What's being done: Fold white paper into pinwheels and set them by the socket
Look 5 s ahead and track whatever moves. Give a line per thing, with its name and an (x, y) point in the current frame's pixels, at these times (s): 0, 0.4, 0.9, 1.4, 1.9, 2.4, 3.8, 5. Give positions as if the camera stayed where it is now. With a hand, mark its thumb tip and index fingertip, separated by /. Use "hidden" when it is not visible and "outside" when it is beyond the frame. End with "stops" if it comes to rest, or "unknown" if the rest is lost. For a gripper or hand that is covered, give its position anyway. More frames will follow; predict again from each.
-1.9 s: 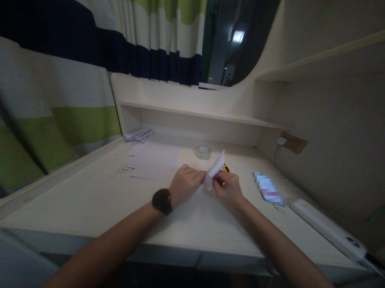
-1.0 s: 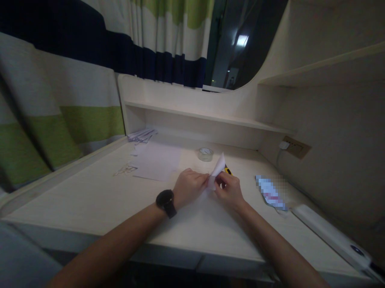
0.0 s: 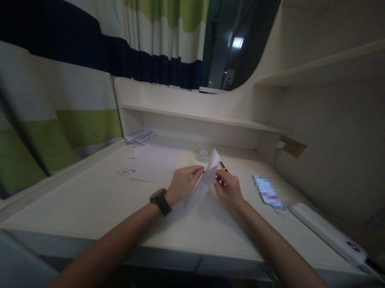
white paper pinwheel: (209, 174) (207, 176) (209, 176) (206, 175) (213, 172) (213, 168) (207, 159) (218, 157)
left hand: (203, 172)/(206, 174) (204, 174)/(204, 180) (204, 174)/(203, 180) (202, 172)/(202, 178) (205, 180)/(208, 179) (204, 182)/(212, 176) (206, 176)/(207, 177) (203, 175)/(208, 175)
right hand: (215, 179)/(211, 177) (215, 179)/(210, 177) (214, 182)/(209, 178) (213, 181)/(208, 176) (221, 172)/(218, 169) (219, 173)/(217, 170) (210, 175)/(208, 183) (229, 164)/(223, 170)

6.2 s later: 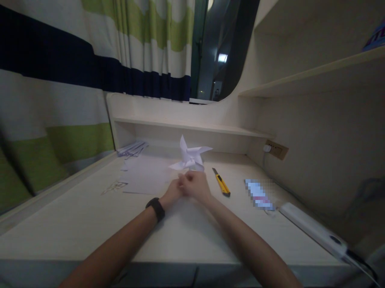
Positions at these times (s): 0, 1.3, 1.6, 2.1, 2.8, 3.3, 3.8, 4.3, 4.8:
white paper pinwheel: (191, 158) (192, 159) (192, 160) (197, 156) (222, 157) (223, 161) (224, 163) (225, 162) (227, 162)
right hand: (181, 172)/(184, 182) (191, 174)/(189, 180) (180, 176)/(178, 182) (196, 174)/(194, 182) (223, 168)/(224, 171) (227, 173)/(227, 175) (225, 170)/(228, 170) (227, 170)/(229, 169) (227, 168)/(232, 169)

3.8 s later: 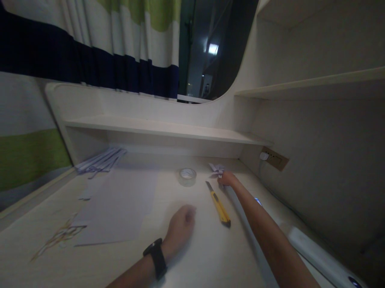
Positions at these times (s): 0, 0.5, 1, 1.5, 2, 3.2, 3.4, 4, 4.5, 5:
white paper pinwheel: (217, 171) (219, 170) (221, 170) (229, 170) (231, 169) stops
white paper sheet: (120, 202) (120, 202) (120, 202) (120, 202) (120, 202) (120, 202) (120, 202) (129, 209) (176, 231) (186, 234)
left hand: (192, 216)/(196, 212) (192, 216)/(196, 212) (191, 217)/(196, 212) (192, 216)/(196, 212) (191, 217)/(196, 213) (139, 255)/(145, 222) (138, 242)/(134, 235) (152, 247)/(153, 246) (215, 276)/(200, 245) (234, 270)/(215, 239)
right hand: (219, 180)/(222, 179) (221, 180)/(223, 178) (221, 178)/(226, 178) (233, 179)/(235, 177) (236, 177)/(238, 176) (208, 193)/(208, 192) (200, 200)/(199, 200) (200, 208)/(199, 210) (194, 203)/(194, 197) unknown

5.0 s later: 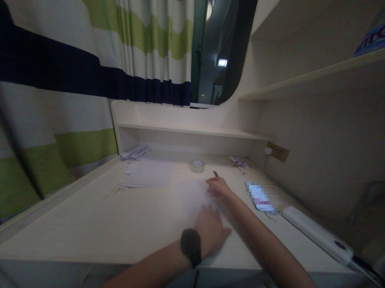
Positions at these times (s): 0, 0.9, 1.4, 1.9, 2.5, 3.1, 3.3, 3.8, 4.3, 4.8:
white paper sheet: (194, 200) (193, 198) (193, 193) (198, 188) (200, 189) (199, 185) (199, 185) (195, 191) (197, 197) (200, 193)
left hand: (231, 229)/(218, 210) (192, 189)/(192, 181) (185, 172)/(182, 172) (184, 174)/(183, 172) (180, 172)/(179, 175) (179, 173)/(178, 173) (179, 173)/(179, 173) (184, 172)/(184, 177) (195, 182)/(193, 180) (194, 182)/(197, 175)

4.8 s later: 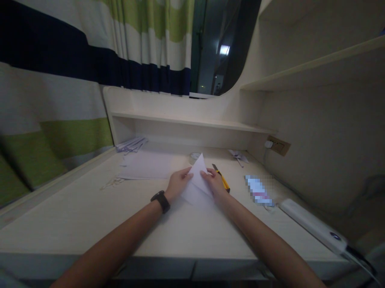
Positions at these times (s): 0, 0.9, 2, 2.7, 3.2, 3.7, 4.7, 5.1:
white paper sheet: (199, 186) (203, 191) (205, 196) (207, 197) (205, 191) (207, 188) (208, 195) (208, 195)
left hand: (193, 174)/(196, 168) (199, 179)/(201, 173) (201, 183)/(205, 176) (203, 184)/(205, 176) (199, 179)/(198, 171) (200, 175)/(198, 168) (201, 179)/(204, 173) (201, 179)/(205, 173)
right hand: (202, 172)/(203, 170) (205, 171)/(204, 171) (214, 166)/(216, 168) (214, 162)/(216, 165) (204, 164)/(206, 167) (206, 163)/(206, 165) (210, 160)/(209, 163) (211, 159)/(210, 161)

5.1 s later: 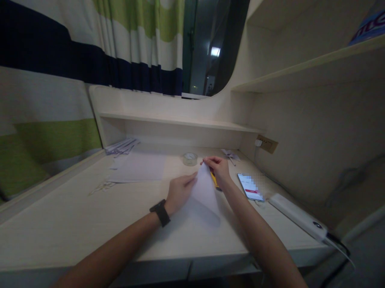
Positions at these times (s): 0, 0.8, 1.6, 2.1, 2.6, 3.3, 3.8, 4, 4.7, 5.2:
white paper sheet: (203, 194) (201, 197) (200, 197) (199, 197) (199, 197) (194, 192) (191, 189) (191, 188) (188, 184) (185, 180)
left hand: (195, 179)/(199, 173) (194, 179)/(198, 173) (194, 179)/(198, 173) (193, 178)/(197, 173) (194, 178)/(198, 174) (188, 173)/(190, 169) (184, 170)/(186, 166) (183, 169)/(185, 166) (181, 168)/(181, 164) (178, 165)/(177, 162)
right hand: (204, 159)/(204, 161) (204, 160)/(206, 162) (206, 160)/(207, 162) (203, 162)/(205, 165) (205, 161)/(206, 164) (196, 165)/(199, 172) (194, 167)/(196, 173) (194, 167)/(195, 172) (192, 169)/(195, 177) (192, 170)/(195, 179)

